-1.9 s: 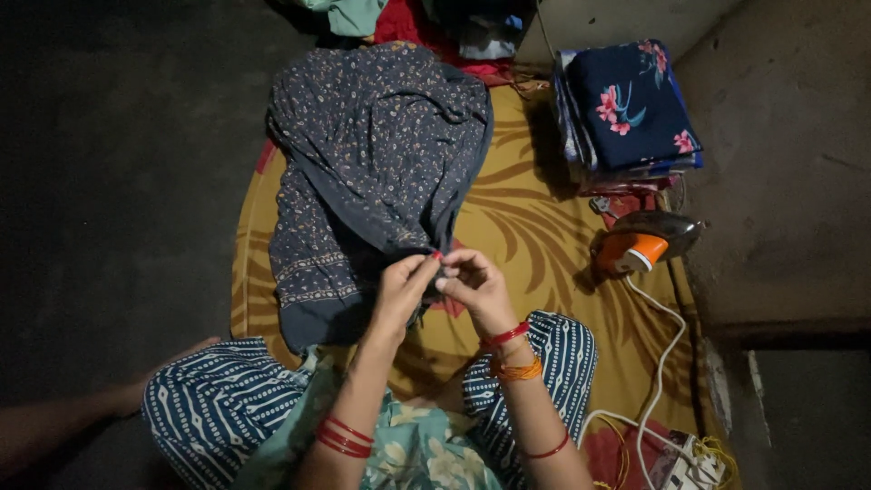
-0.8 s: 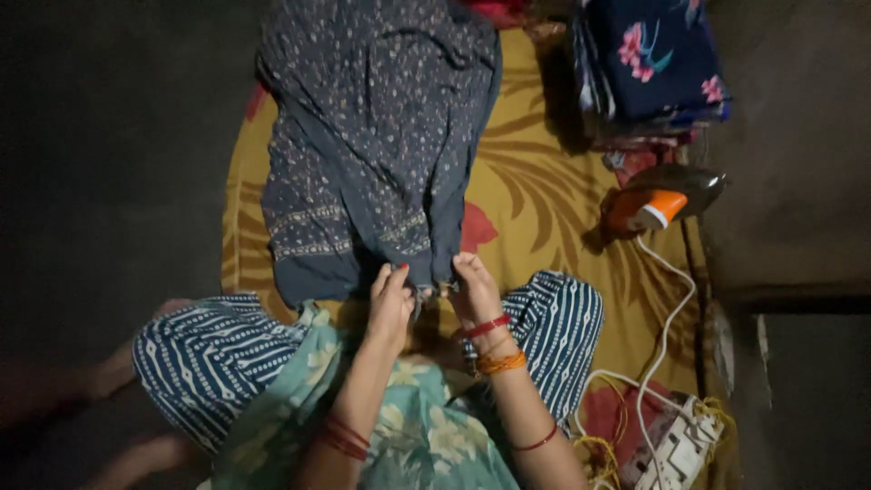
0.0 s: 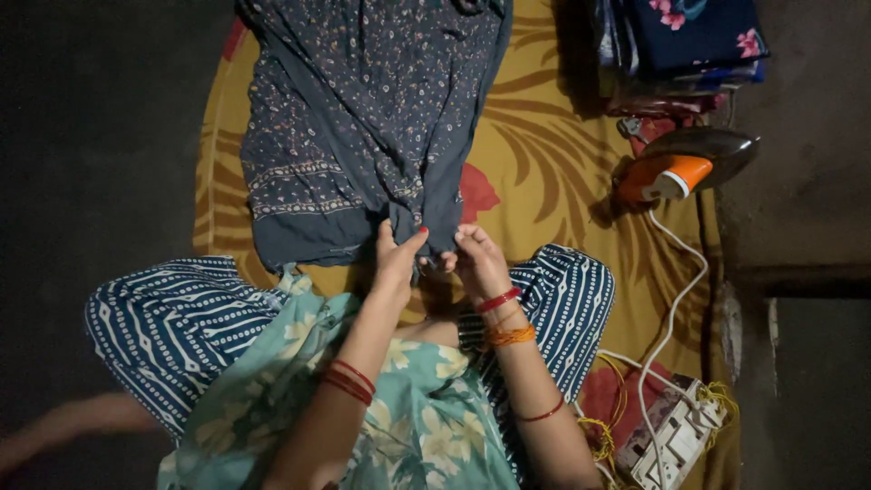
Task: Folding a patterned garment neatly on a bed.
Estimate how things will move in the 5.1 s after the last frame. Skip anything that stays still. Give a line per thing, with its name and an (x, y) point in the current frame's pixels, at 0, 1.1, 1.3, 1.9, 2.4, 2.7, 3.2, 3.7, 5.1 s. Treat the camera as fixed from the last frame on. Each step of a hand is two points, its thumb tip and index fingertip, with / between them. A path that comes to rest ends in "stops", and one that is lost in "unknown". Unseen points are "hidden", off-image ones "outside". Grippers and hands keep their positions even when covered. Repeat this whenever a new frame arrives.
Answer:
dark blue-grey floral patterned garment: (367, 102) (368, 92) (366, 95) (373, 100) (368, 91) (369, 90) (362, 92) (366, 73) (464, 42)
left hand: (425, 231)/(401, 214) (426, 234)/(410, 208) (424, 239)/(409, 205) (439, 247)/(437, 203) (430, 264)/(437, 208) (430, 227)/(436, 193) (419, 203)/(429, 135) (444, 208)/(407, 125) (229, 78)/(228, 11)
right hand: (459, 236)/(456, 232) (438, 231)/(437, 221) (433, 239)/(437, 227) (447, 232)/(449, 224) (435, 234)/(447, 219) (469, 203)/(469, 202) (440, 194)/(447, 190) (458, 138)/(468, 127) (746, 101)/(769, 72)

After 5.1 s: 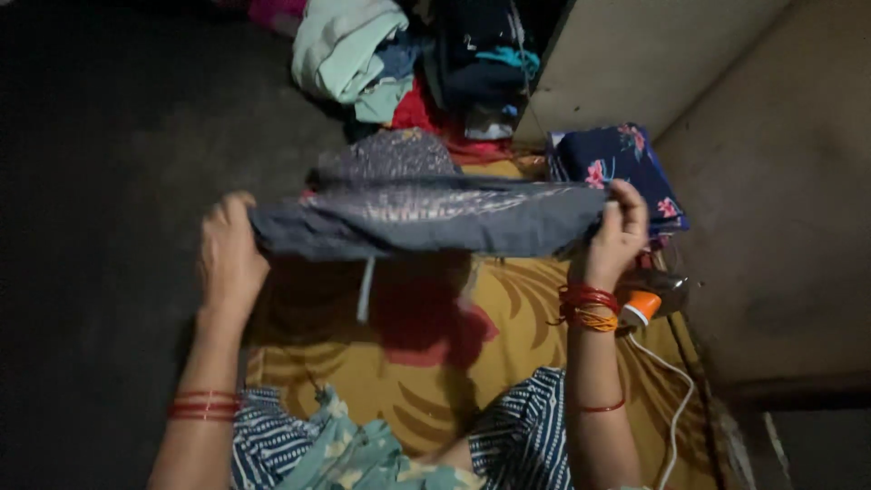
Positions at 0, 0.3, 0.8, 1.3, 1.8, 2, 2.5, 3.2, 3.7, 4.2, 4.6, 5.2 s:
dark blue-grey floral patterned garment: (408, 197) (386, 224) (371, 207) (340, 23) (347, 211) (395, 167) (417, 156) (409, 227) (427, 94) (370, 320) (360, 353) (352, 327)
left hand: (243, 245)/(246, 204) (251, 312)/(241, 287) (216, 203)/(251, 186) (152, 64)/(188, 27) (222, 123)/(240, 91) (227, 184)/(243, 150) (262, 268)/(267, 235) (315, 110)/(308, 81) (216, 98)/(215, 67) (207, 457)/(226, 398) outside (355, 363)/(341, 335)
right hand: (610, 203)/(614, 184) (503, 273)/(515, 264) (477, 257)/(470, 248) outside (515, 49)/(530, 26) (624, 46)/(640, 26) (645, 31)/outside (593, 27)/(607, 12) (732, 62)/(738, 36) (567, 381)/(564, 379) (559, 469)/(569, 458) (438, 301)/(439, 298)

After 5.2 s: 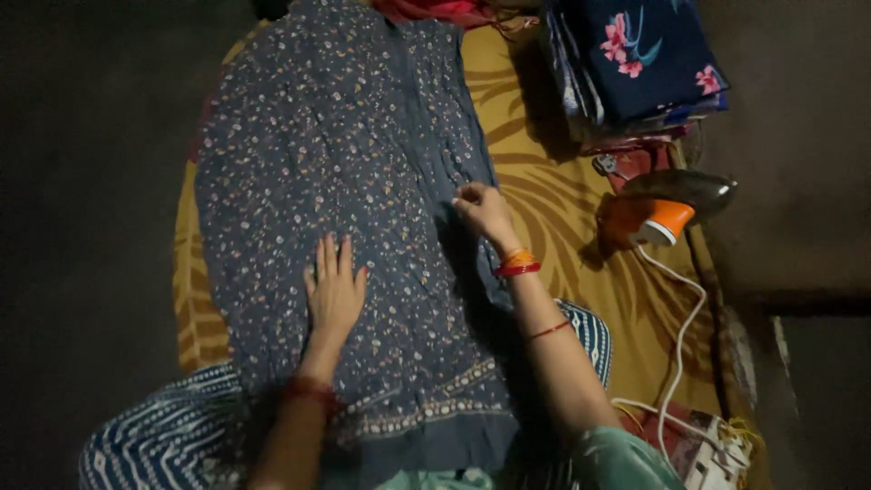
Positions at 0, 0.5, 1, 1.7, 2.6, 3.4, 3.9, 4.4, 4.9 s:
dark blue-grey floral patterned garment: (357, 231) (365, 190) (369, 169) (402, 178) (380, 208) (395, 246) (389, 235) (378, 230) (360, 212)
beige cloth: hidden hidden hidden hidden hidden (320, 59) (287, 53) (92, 117) hidden
left hand: (364, 272)/(344, 241) (431, 144)/(412, 118) (435, 134)/(430, 82) (417, 30)/outside (277, 110)/(240, 101) (399, 222)/(404, 203) (400, 217)/(409, 209) (341, 155)/(338, 119) (215, 97)/(189, 78)
right hand: (456, 201)/(456, 197) (443, 184)/(465, 172) (443, 207)/(449, 174) (478, 197)/(482, 173) (443, 217)/(449, 184) (281, 110)/(253, 78) (289, 44)/(288, 27) (312, 39)/(316, 38) (434, 62)/(440, 50)

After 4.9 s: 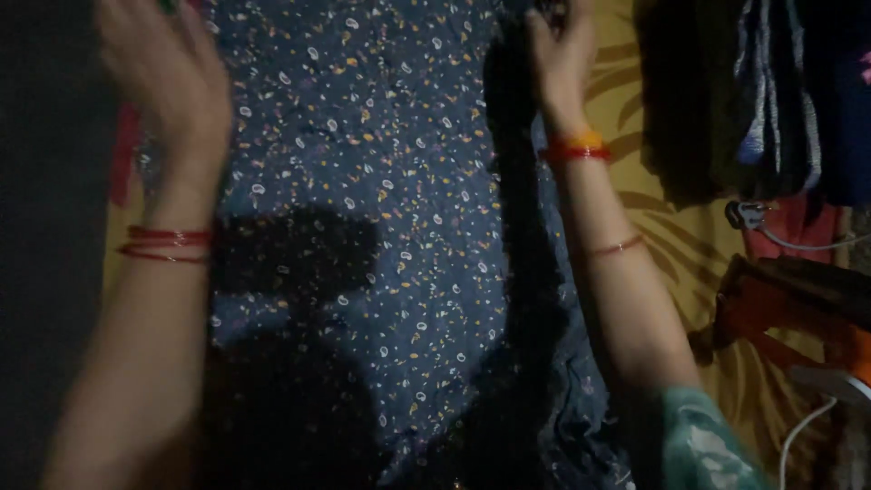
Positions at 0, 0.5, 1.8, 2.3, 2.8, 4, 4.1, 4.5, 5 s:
dark blue-grey floral patterned garment: (395, 231) (378, 235) (374, 268) (375, 255) (376, 241) (369, 217) (368, 226) (364, 206) (400, 234)
left hand: (173, 25)/outside (254, 82)/(212, 34) unknown
right hand: (534, 15)/outside (466, 45)/(468, 17) (529, 16)/(527, 34) unknown

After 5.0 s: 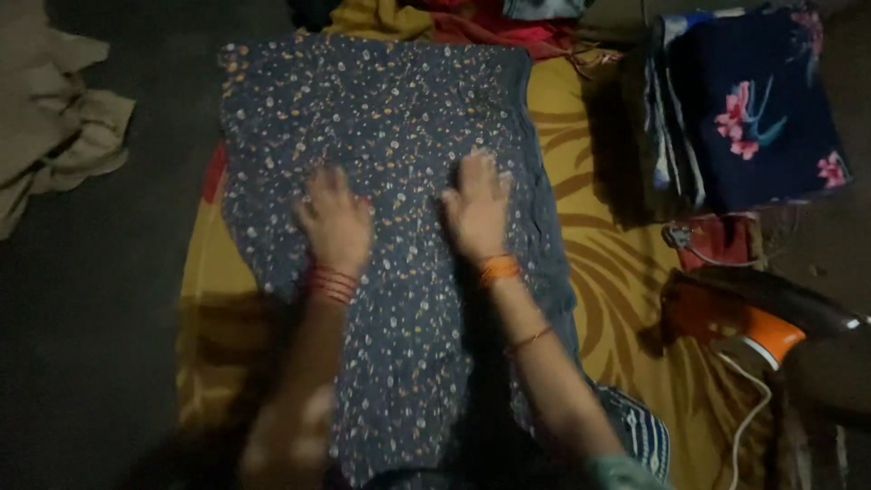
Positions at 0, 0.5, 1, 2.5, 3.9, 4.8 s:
dark blue-grey floral patterned garment: (401, 259) (406, 273) (406, 281) (413, 285) (428, 294) (419, 308)
left hand: (365, 201)/(336, 169) (331, 292)/(302, 263) (325, 320)/(290, 289) (378, 392)/(340, 365) (340, 397)/(316, 374) (309, 387)/(295, 363)
right hand: (443, 196)/(465, 159) (468, 274)/(488, 233) (513, 273)/(538, 241) (538, 356)/(564, 347) (525, 326)/(559, 302) (414, 390)/(417, 351)

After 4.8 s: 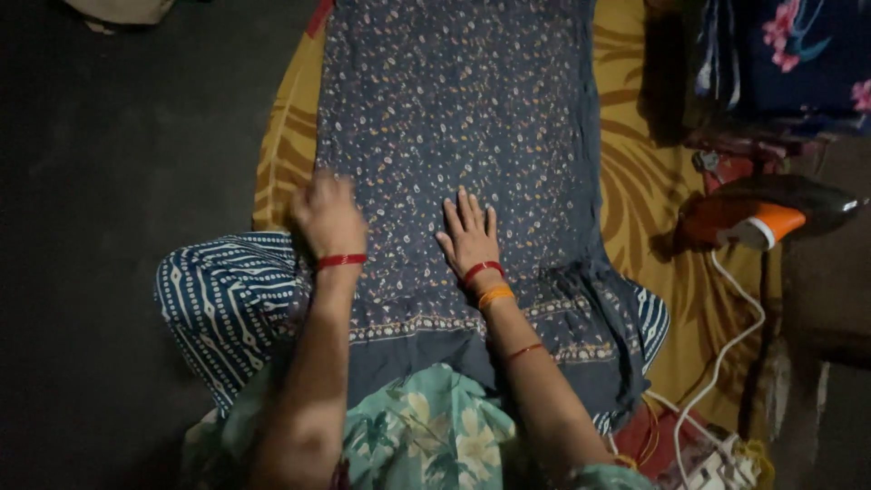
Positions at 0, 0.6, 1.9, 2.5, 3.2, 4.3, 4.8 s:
dark blue-grey floral patterned garment: (456, 170) (460, 172) (471, 150) (482, 125) (475, 112) (460, 134) (464, 143)
left hand: (350, 203)/(343, 178) (418, 228)/(383, 185) (413, 164)/(394, 132) (416, 165)/(395, 132) (413, 160)/(392, 127) stops
right hand: (439, 233)/(448, 199) (526, 204)/(555, 180) (568, 136)/(600, 113) (391, 123)/(390, 87) (444, 129)/(448, 88) (573, 93)/(594, 75) (626, 100)/(631, 94)

